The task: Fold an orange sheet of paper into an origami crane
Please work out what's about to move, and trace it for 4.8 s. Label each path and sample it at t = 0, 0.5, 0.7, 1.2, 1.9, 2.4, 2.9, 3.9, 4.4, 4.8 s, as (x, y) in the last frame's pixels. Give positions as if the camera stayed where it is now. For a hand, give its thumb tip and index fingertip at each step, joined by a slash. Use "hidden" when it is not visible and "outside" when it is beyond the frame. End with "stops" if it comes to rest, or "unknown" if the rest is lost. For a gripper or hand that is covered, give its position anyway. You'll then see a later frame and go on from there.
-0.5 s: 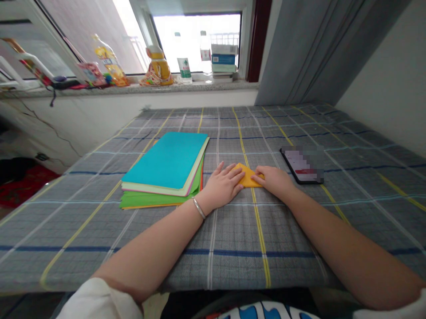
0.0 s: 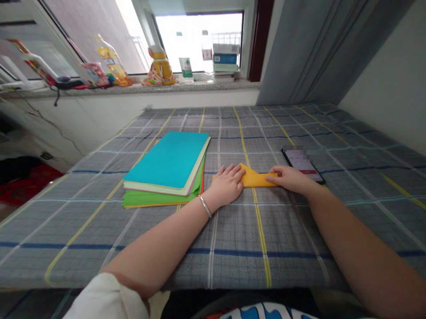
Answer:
left hand: (243, 181)/(245, 171) (252, 182)/(246, 171) (249, 180)/(248, 169) (248, 179)/(249, 169) (250, 182)/(251, 169) (250, 181)/(251, 169) (249, 181)/(251, 169) (253, 185)/(252, 169) (253, 185)/(251, 169) (248, 186)/(247, 165)
right hand: (265, 178)/(269, 180) (269, 181)/(275, 183) (270, 181)/(276, 183) (261, 179)/(263, 176) (263, 179)/(264, 176) (249, 186)/(254, 185) (249, 185)/(256, 184) (276, 185)/(270, 179) (268, 172)/(264, 173) (249, 184)/(251, 186)

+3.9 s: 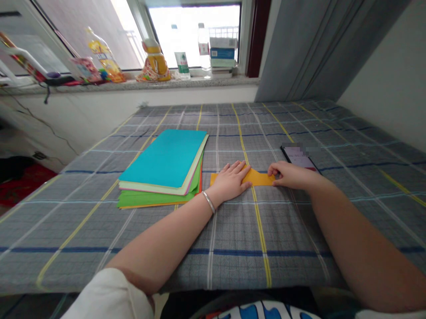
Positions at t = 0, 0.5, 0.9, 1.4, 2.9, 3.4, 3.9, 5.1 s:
folded orange paper: (250, 177) (250, 177) (244, 175) (239, 175) (240, 170) (243, 167) stops
left hand: (252, 184)/(251, 167) (252, 183)/(250, 167) (247, 184)/(245, 163) (231, 185)/(232, 163) (243, 186)/(239, 179) (243, 174)/(238, 177) (236, 170)/(234, 172) (240, 177)/(239, 176)
right hand: (275, 183)/(269, 177) (268, 170)/(263, 171) (248, 182)/(250, 184) (245, 184)/(251, 184) (247, 181)/(247, 182) (251, 174)/(250, 176) (262, 168)/(259, 169) (247, 176)/(247, 179)

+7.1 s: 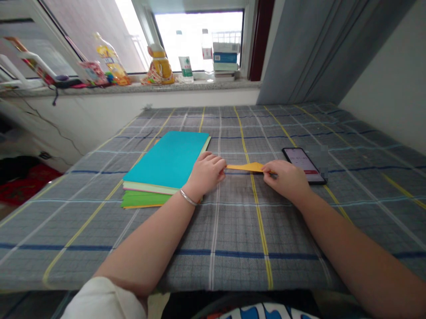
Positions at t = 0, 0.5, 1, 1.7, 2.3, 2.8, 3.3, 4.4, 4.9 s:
folded orange paper: (252, 167) (249, 178) (249, 174) (247, 175) (247, 174) (249, 174) (254, 168) (253, 172) (255, 169)
left hand: (221, 171)/(223, 170) (228, 172)/(230, 170) (229, 171)/(231, 177) (231, 183)/(234, 179) (236, 179)/(229, 179) (240, 183)/(234, 174) (233, 177)/(234, 177) (232, 184)/(235, 178) (234, 185)/(236, 179)
right hand: (268, 172)/(265, 173) (257, 189)/(256, 182) (256, 182)/(251, 182) (251, 188)/(250, 188) (253, 177)/(254, 176) (257, 174)/(258, 161) (267, 167)/(263, 167) (260, 179)/(259, 179) (244, 190)/(241, 183)

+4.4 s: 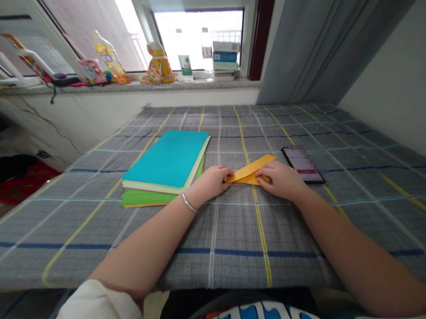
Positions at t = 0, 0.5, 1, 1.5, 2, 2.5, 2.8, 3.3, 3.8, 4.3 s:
left hand: (231, 183)/(234, 178) (233, 184)/(235, 178) (231, 182)/(229, 183) (235, 182)/(230, 182) (232, 181)/(229, 180) (224, 181)/(229, 178) (222, 178)/(232, 170) (230, 187)/(232, 187) (232, 188)/(232, 187) (226, 188)/(230, 187)
right hand: (259, 179)/(258, 179) (243, 189)/(240, 182) (237, 182)/(242, 185) (236, 181)/(243, 185) (240, 181)/(236, 183) (243, 183)/(234, 185) (244, 184)/(233, 182) (243, 184)/(234, 184) (247, 186)/(238, 188) (247, 183)/(239, 189)

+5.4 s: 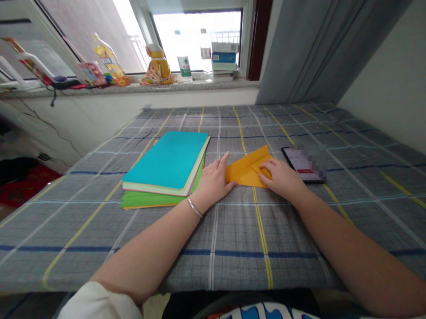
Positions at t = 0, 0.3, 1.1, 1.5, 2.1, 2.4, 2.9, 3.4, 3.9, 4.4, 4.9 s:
folded orange paper: (250, 169) (252, 170) (261, 172) (245, 167) (243, 168) (242, 166) (239, 168) (237, 169) (235, 170) stops
left hand: (236, 181)/(228, 156) (233, 180)/(236, 161) (239, 183)/(240, 180) (231, 176)/(233, 175) (240, 188)/(246, 187) (240, 189)/(246, 188) (243, 187)/(251, 182) (240, 187)/(251, 184) (242, 196)/(251, 180) (240, 197)/(250, 181) (240, 197)/(246, 184)
right hand: (260, 174)/(259, 169) (263, 172)/(262, 169) (278, 168)/(279, 159) (267, 172)/(266, 170) (252, 176)/(253, 168) (252, 176)/(253, 175) (251, 177)/(246, 172) (252, 176)/(246, 169) (252, 192)/(252, 186) (251, 185)/(255, 188) (251, 182)/(256, 185)

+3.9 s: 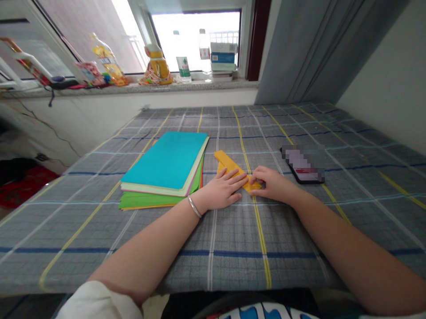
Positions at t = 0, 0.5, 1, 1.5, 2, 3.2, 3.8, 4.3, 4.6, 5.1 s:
left hand: (242, 196)/(250, 180) (239, 197)/(249, 181) (239, 197)/(245, 184) (243, 200)/(251, 186) (243, 201)/(249, 184) (245, 201)/(250, 187) (248, 197)/(253, 187) (249, 195)/(255, 188) (246, 196)/(254, 188) (240, 191)/(249, 188)
right hand: (251, 192)/(251, 186) (251, 185)/(254, 188) (250, 182)/(255, 185) (256, 179)/(255, 178) (251, 183)/(254, 179) (258, 183)/(248, 187) (264, 183)/(254, 190) (267, 183)/(259, 191) (268, 182)/(261, 191) (270, 183)/(263, 192)

